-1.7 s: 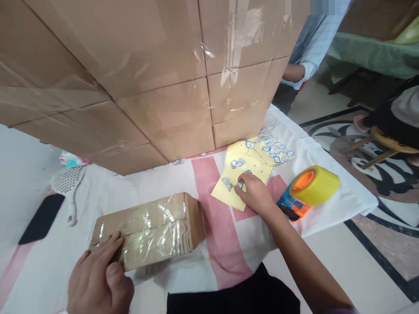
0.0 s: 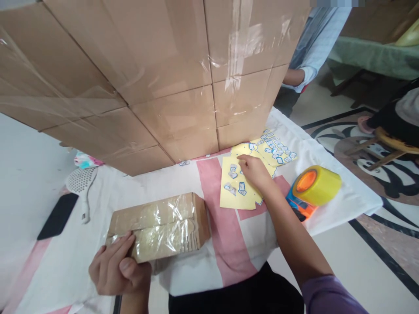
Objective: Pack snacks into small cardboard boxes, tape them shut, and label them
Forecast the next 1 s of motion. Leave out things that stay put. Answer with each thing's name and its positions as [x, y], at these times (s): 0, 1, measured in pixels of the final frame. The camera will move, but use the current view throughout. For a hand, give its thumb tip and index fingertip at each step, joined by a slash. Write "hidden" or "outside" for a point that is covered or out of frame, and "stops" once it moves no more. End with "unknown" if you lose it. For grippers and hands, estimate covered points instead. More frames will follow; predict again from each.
right hand: [240, 162]/[235, 159] [236, 185]/[237, 185]

